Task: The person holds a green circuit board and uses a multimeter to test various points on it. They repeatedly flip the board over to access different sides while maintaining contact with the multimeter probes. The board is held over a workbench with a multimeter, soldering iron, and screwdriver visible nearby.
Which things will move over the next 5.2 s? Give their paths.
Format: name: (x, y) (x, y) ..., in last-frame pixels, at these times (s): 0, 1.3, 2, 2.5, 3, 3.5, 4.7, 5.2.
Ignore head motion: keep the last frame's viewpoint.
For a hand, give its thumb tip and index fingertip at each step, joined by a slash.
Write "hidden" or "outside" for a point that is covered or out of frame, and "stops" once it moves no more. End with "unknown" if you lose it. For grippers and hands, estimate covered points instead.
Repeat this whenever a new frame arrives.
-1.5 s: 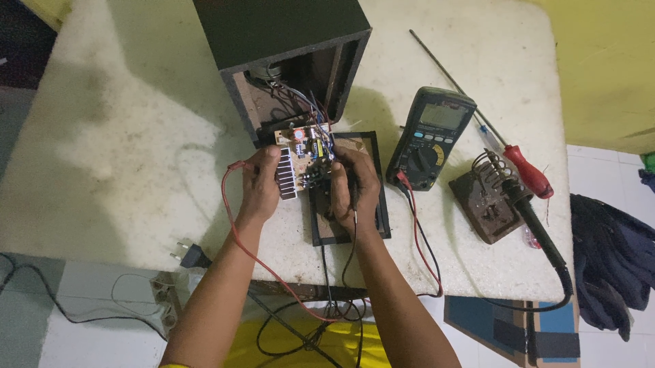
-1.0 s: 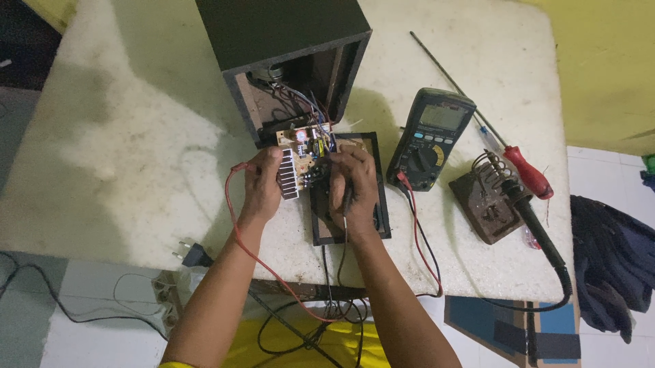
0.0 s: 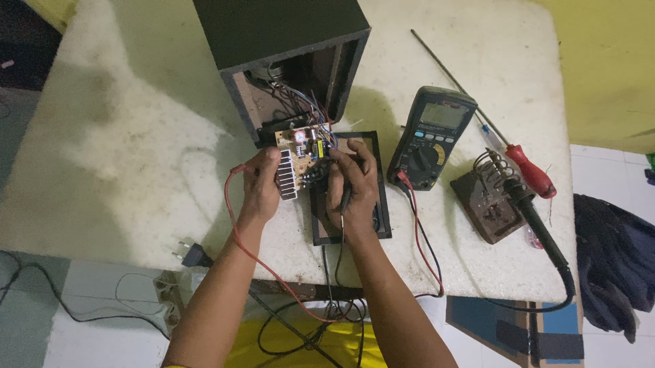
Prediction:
green circuit board: (305, 157) (309, 159) (309, 156) (309, 160) (310, 154) (315, 146) (301, 149) (304, 137)
red multimeter probe: (243, 167) (283, 198) (313, 203) (281, 180) (279, 172) (297, 182) (265, 168) (254, 170)
black multimeter probe: (346, 192) (355, 199) (369, 173) (365, 164) (365, 168) (364, 174) (348, 183) (352, 176)
left hand: (278, 147)/(290, 166) (327, 187)/(308, 154) (339, 196)/(324, 161) (300, 170)/(284, 140) (296, 156)/(285, 125) (314, 169)/(314, 137) (280, 175)/(287, 140) (266, 151)/(273, 133)
right hand: (338, 165)/(332, 151) (329, 181)/(326, 152) (323, 155)/(321, 155) (327, 175)/(314, 155) (330, 170)/(329, 149) (329, 162)/(332, 150) (315, 164)/(329, 149) (322, 161)/(332, 151)

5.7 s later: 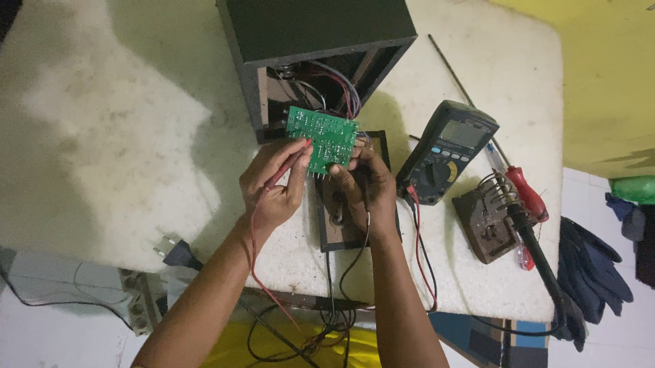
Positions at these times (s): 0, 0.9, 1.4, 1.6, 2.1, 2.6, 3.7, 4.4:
red multimeter probe: (288, 165) (311, 175) (313, 173) stops
black multimeter probe: (365, 189) (367, 195) (374, 183) stops
left hand: (309, 158)/(303, 144) (329, 172)/(330, 157) (329, 170)/(332, 157) stops
right hand: (330, 168)/(342, 156) (340, 168)/(359, 155) (361, 174)/(376, 171) (362, 173)/(371, 173) (368, 167)/(372, 169) (355, 173)/(357, 168) (374, 168)/(374, 166) (373, 167)/(373, 165)

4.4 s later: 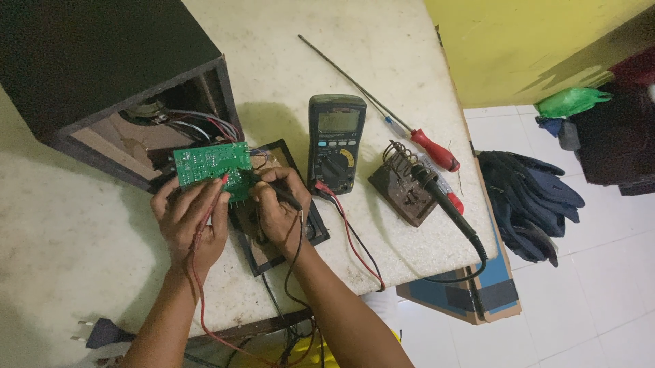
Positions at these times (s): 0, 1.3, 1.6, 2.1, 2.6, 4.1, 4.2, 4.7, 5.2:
black multimeter probe: (275, 189) (265, 191) stops
left hand: (226, 193)/(222, 182) (214, 194)/(208, 180) (217, 194)/(209, 181) (218, 193)/(213, 179) (220, 195)/(215, 179) (218, 195)/(214, 179) (218, 195)/(214, 179) (219, 194)/(213, 181) (214, 195)/(208, 180)
right hand: (267, 179)/(268, 177) (255, 183)/(257, 180) (254, 184)/(256, 182) (253, 183)/(255, 179) stops

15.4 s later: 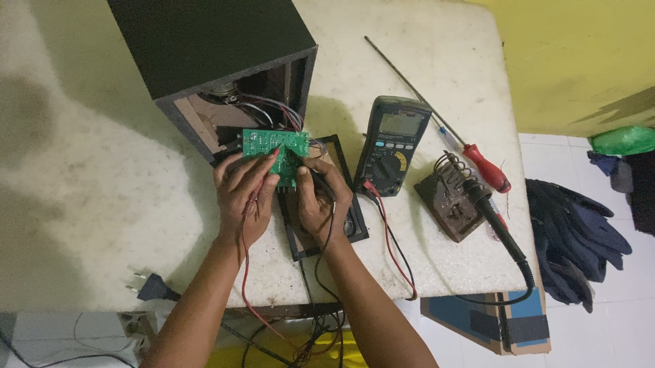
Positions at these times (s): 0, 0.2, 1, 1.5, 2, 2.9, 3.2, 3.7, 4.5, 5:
left hand: (276, 176)/(276, 157) (277, 176)/(277, 156) (275, 176)/(276, 155) (275, 175)/(276, 155) (264, 175)/(261, 158) (266, 171)/(268, 169) stops

